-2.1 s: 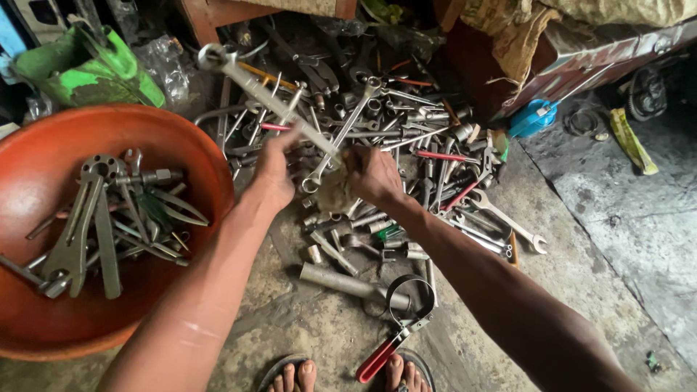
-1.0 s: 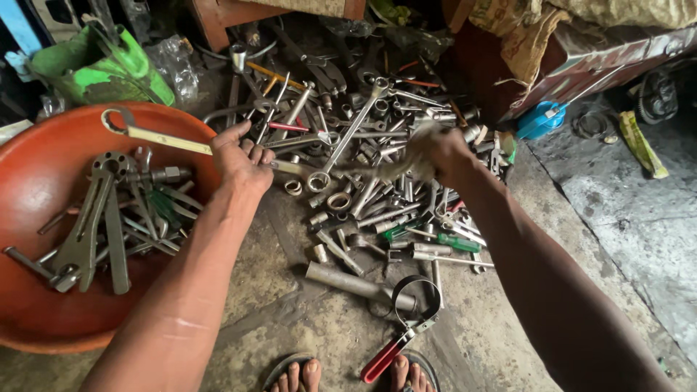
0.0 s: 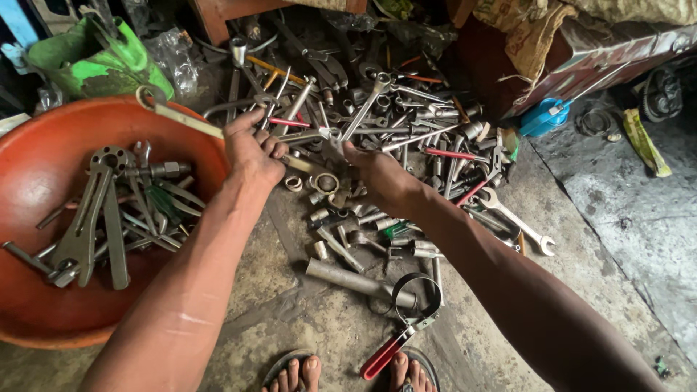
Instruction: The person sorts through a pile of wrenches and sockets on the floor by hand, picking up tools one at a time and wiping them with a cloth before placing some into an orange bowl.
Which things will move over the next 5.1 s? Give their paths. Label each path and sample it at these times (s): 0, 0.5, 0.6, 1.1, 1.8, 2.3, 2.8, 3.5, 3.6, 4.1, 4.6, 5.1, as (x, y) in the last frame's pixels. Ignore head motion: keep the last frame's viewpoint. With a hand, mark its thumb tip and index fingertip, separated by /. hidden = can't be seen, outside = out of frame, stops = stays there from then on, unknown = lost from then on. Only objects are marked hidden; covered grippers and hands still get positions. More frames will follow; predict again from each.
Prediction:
large silver double ring wrench: (237, 138) (252, 144) (241, 139) (260, 121) (249, 129) (244, 126) (278, 123) (310, 170) (306, 169) (305, 168) (278, 166) (160, 156)
dirty grey cloth: (348, 180) (305, 140) (304, 143) (344, 168) (328, 205) (336, 188) (360, 167) (366, 163) (374, 164) (375, 172) (375, 157) (397, 166)
left hand: (261, 112)/(256, 122) (266, 114)/(263, 117) (266, 113)/(258, 118) (301, 123)/(297, 122) (283, 122)/(276, 125) (283, 119)/(267, 126) (306, 136)/(299, 139) (332, 165)/(314, 178) (333, 165)/(309, 181) (327, 165)/(301, 181) (303, 162)/(277, 177) (174, 145)/(153, 174)
right hand: (347, 145)/(323, 155) (332, 148)/(322, 127) (333, 151)/(324, 133) (365, 145)/(354, 145) (335, 219)/(303, 172) (351, 179)/(320, 163) (397, 141)/(386, 111) (384, 154)/(387, 87) (379, 150)/(384, 94) (381, 144)/(378, 128) (400, 134)/(397, 118) (419, 174)/(421, 160)

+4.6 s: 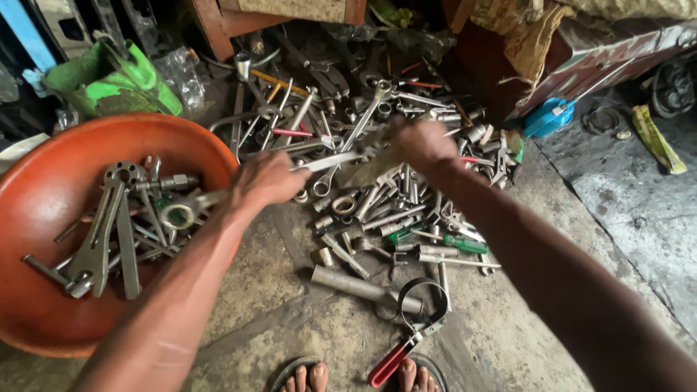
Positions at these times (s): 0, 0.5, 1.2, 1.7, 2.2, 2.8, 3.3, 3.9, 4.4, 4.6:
large silver double ring wrench: (278, 177) (166, 170) (143, 201) stops
long silver offset ring wrench: (355, 135) (355, 135) (355, 135) (343, 130) (357, 158) (337, 167) (356, 156) (339, 136) (244, 134) (220, 141)
dirty grey cloth: (376, 166) (399, 175) (384, 174) (371, 171) (355, 187) (376, 167) (345, 183) (405, 162) (361, 187) (376, 187)
left hand: (304, 173)/(280, 187) (181, 159)/(161, 187) (322, 178)/(313, 167) (327, 180)/(320, 177) (335, 185)/(331, 176) (313, 202)/(307, 190) (324, 194)/(326, 184) (281, 153)/(289, 152) (253, 112)/(261, 125) (234, 112)/(235, 144)
right hand: (400, 143)/(397, 128) (421, 181)/(423, 167) (400, 166)/(392, 168) (387, 168)/(381, 170) (351, 192)/(336, 162) (364, 162)/(364, 153) (343, 175)/(339, 168) (397, 146)/(397, 131) (367, 175)/(367, 166) (396, 165)/(388, 162)

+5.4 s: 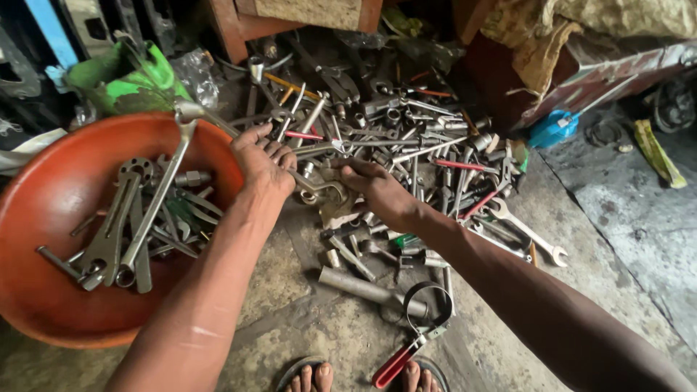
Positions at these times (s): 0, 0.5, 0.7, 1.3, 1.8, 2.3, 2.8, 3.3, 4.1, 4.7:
long silver offset ring wrench: (261, 152) (306, 125) (270, 113) (263, 115) (287, 128) (274, 135) (327, 156) (323, 160) (269, 142) (185, 187)
dirty grey cloth: (340, 198) (364, 241) (368, 211) (350, 208) (372, 198) (381, 191) (405, 158) (391, 162) (385, 186) (401, 200)
left hand: (269, 124)/(263, 141) (334, 139)/(321, 145) (302, 112)/(291, 120) (308, 130)/(298, 137) (309, 118)/(301, 122) (292, 129)/(284, 143) (346, 143)/(331, 163) (347, 155)/(327, 161) (300, 131)/(269, 144) (196, 158)/(171, 166)
right hand: (349, 168)/(331, 169) (344, 198)/(341, 202) (362, 169)/(342, 154) (352, 182)/(331, 168) (378, 158)/(364, 139) (395, 151)/(390, 145) (423, 95)/(424, 84) (412, 112)/(406, 110) (381, 126)/(368, 102) (422, 165)/(425, 165)

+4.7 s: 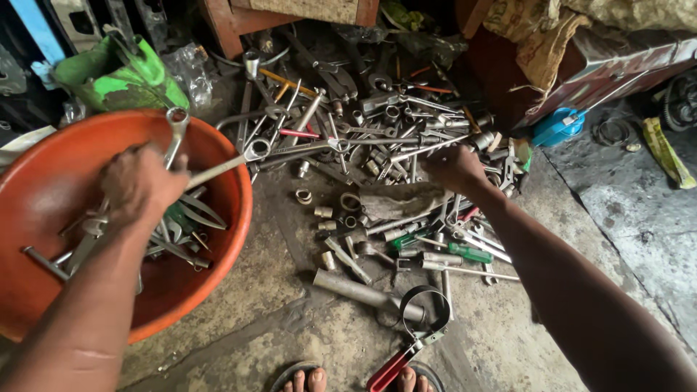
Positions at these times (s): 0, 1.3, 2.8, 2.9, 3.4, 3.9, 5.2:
silver offset ring wrench: (296, 154) (306, 108) (392, 113) (382, 109) (353, 146) (357, 136) (291, 156)
dirty grey cloth: (401, 199) (403, 183) (361, 173) (358, 168) (341, 206) (347, 179) (342, 190)
left hand: (192, 155)/(167, 163) (324, 120)/(317, 115) (403, 92)/(389, 106) (402, 94)/(385, 114) (387, 107)/(369, 130) (383, 111)/(369, 121) (319, 166)/(293, 163)
right hand: (422, 163)/(426, 163) (394, 145)/(390, 141) (373, 142)/(372, 140) (369, 141)/(370, 141) (346, 194)/(342, 189) (355, 166)/(348, 155) (352, 167)/(342, 166)

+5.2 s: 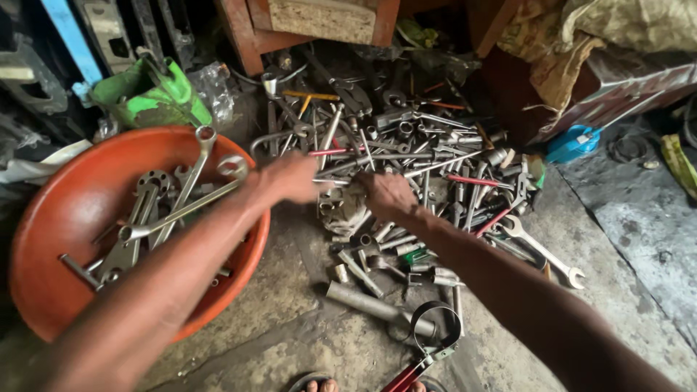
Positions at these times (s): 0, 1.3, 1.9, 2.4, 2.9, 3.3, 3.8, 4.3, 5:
silver offset ring wrench: (300, 179) (307, 178) (303, 179) (293, 178) (292, 172) (266, 163) (282, 170) (278, 170) (299, 129)
dirty grey cloth: (348, 209) (377, 163) (373, 180) (391, 173) (391, 198) (408, 203) (391, 197) (399, 193) (358, 221)
left hand: (327, 187)/(301, 183) (344, 161)/(334, 169) (339, 167)/(330, 175) (337, 168)/(323, 176) (324, 164)/(323, 163) (322, 167)/(308, 162) (334, 166)/(321, 161) (315, 164)/(306, 162) (286, 71)/(297, 94)
right hand: (359, 187)/(348, 186) (393, 154)/(400, 142) (390, 154)/(381, 154) (399, 173)/(380, 167) (398, 183)/(386, 183) (405, 194)/(398, 195) (380, 177)/(379, 166) (397, 190)/(397, 191) (373, 196)/(369, 206)

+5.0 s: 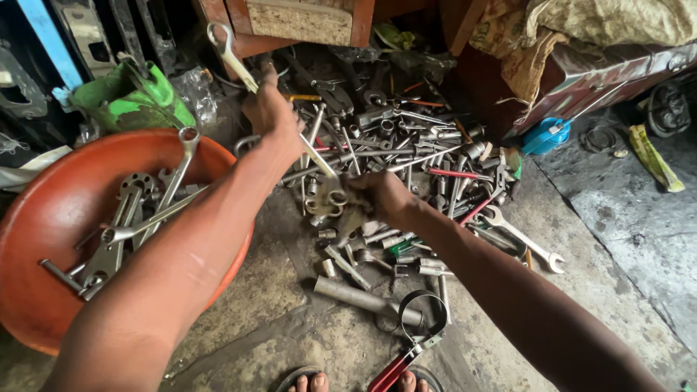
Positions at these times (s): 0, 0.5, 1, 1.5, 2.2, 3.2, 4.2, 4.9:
silver offset ring wrench: (281, 118) (284, 134) (269, 113) (280, 116) (202, 135) (138, 232) stops
dirty grey cloth: (343, 209) (344, 236) (352, 171) (328, 234) (385, 199) (362, 210) (367, 180) (352, 189)
short steel ring wrench: hidden hidden hidden hidden hidden hidden (351, 137) (337, 145)
left hand: (267, 63)/(280, 86) (272, 81)/(271, 106) (265, 55)/(261, 80) (284, 64)/(277, 94) (230, 95)/(204, 103) (289, 187)/(283, 187) (354, 137)/(361, 161) (330, 143)/(328, 160)
right hand: (358, 184)/(354, 195) (329, 229)/(332, 224) (359, 173)/(350, 170) (328, 206)/(329, 203) (393, 175)/(400, 172) (375, 218)/(362, 200) (364, 129)/(350, 149) (349, 167)/(340, 142)

